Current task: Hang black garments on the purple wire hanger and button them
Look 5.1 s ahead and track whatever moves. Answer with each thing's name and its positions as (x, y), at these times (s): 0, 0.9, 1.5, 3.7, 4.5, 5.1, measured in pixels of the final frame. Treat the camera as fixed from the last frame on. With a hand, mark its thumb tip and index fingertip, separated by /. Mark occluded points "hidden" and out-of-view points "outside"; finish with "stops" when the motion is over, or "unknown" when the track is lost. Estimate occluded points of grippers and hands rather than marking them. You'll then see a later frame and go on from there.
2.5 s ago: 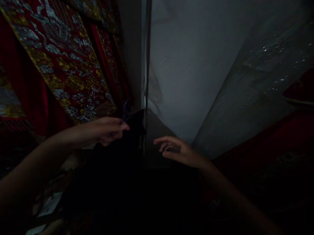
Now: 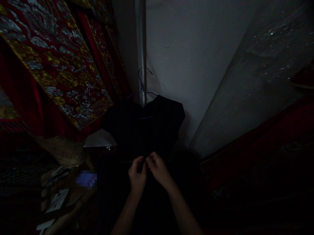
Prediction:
black short-sleeved garment: (145, 157) (144, 158) (144, 157) (137, 158) (147, 181) (152, 166)
left hand: (145, 162)/(143, 158) (145, 162)/(141, 156) (144, 162)/(140, 155) (106, 136)/(106, 142) (139, 147)/(144, 147) (145, 162)/(147, 156)
right hand: (146, 157)/(148, 161) (147, 158)/(148, 162) (148, 160)/(149, 164) (152, 140)/(151, 143) (148, 146)/(144, 151) (151, 107)/(148, 106)

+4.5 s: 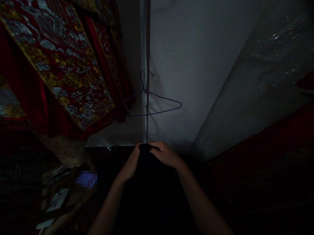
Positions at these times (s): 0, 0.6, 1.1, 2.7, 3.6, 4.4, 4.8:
black short-sleeved garment: (147, 183) (153, 168) (138, 163) (146, 153) (140, 158) (144, 164) (142, 151)
purple wire hanger: (146, 100) (146, 100) (147, 100) (146, 98) (135, 121) (156, 109) (147, 94)
left hand: (140, 149)/(145, 149) (145, 163)/(148, 157) (115, 138)/(115, 140) (119, 104)/(117, 111) (148, 113)/(151, 118) (126, 127)/(134, 131) (136, 144)/(133, 138)
right hand: (150, 148)/(145, 153) (153, 109)/(150, 107) (166, 113)/(171, 119) (189, 102)/(178, 100) (140, 142)/(144, 118) (168, 130)/(172, 108) (161, 114)/(164, 91)

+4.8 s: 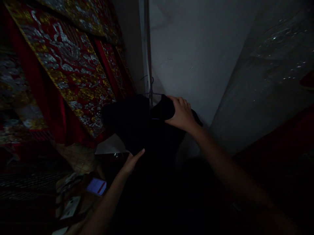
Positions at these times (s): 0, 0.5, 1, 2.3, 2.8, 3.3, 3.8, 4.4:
black short-sleeved garment: (150, 157) (151, 162) (151, 161) (155, 157) (157, 159) (157, 158) (147, 163) (162, 190)
left hand: (143, 149)/(140, 144) (152, 165)/(147, 161) (155, 170)/(152, 166) (162, 167)/(164, 169) (158, 140)/(159, 132) (156, 110)/(157, 112) (113, 142)/(117, 143) (157, 150)/(158, 150)
right hand: (166, 120)/(168, 98) (161, 156)/(161, 156) (161, 159)/(160, 161) (163, 121)/(162, 126) (162, 112)/(160, 117) (160, 122)/(159, 127) (161, 149)/(159, 155) (159, 157)/(154, 156)

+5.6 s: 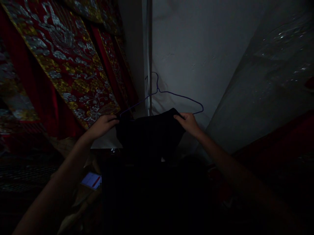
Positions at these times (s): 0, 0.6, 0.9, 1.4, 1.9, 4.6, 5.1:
black short-sleeved garment: (147, 163) (145, 168) (152, 158) (156, 162) (152, 157) (144, 153) (147, 155)
purple wire hanger: (158, 99) (154, 102) (153, 98) (151, 102) (154, 101) (139, 98) (140, 101)
left hand: (120, 121)/(115, 125) (128, 108)/(130, 104) (126, 108)/(130, 108) (133, 107)/(135, 104) (119, 115)/(120, 113) unknown
right hand: (174, 116)/(178, 122) (166, 122)/(168, 128) (191, 107)/(188, 104) unknown

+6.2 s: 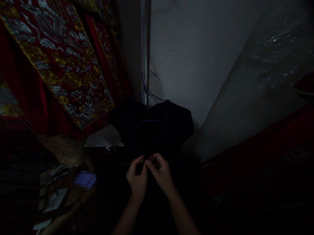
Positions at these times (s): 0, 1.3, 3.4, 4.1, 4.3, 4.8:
black short-sleeved garment: (149, 160) (150, 161) (134, 159) (153, 185) (158, 178) (140, 169)
left hand: (145, 162)/(143, 158) (151, 165)/(149, 162) (97, 135)/(99, 138) (150, 147)/(151, 142) (153, 158)/(157, 158) (125, 144)/(124, 147)
right hand: (146, 161)/(149, 161) (151, 161)/(152, 166) (148, 140)/(148, 146) (151, 154)/(148, 158) (165, 134)/(162, 136) (162, 118)/(162, 120)

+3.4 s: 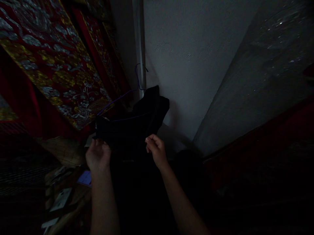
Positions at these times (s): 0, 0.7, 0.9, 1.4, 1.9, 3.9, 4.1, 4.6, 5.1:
black short-sleeved garment: (133, 157) (153, 183) (158, 175) (140, 167) (139, 163) (148, 149) (149, 142) (130, 155) (141, 152)
purple wire hanger: (137, 98) (137, 98) (137, 98) (137, 98) (144, 96) (140, 94) (134, 90) (121, 113) (151, 96)
left hand: (95, 135)/(97, 138) (149, 144)/(150, 140) (153, 155)/(157, 155) (124, 143)/(123, 146) (116, 135)/(110, 139) (112, 109)/(114, 108) (118, 101)/(116, 103) (135, 103)/(140, 110) (113, 106)/(124, 111)
right hand: (147, 138)/(148, 144) (151, 152)/(148, 155) (164, 131)/(161, 133) (161, 114)/(161, 117) (156, 113)/(158, 118) (199, 97)/(177, 100) (208, 82)/(177, 86) (149, 136)/(146, 114) (166, 117)/(174, 98)

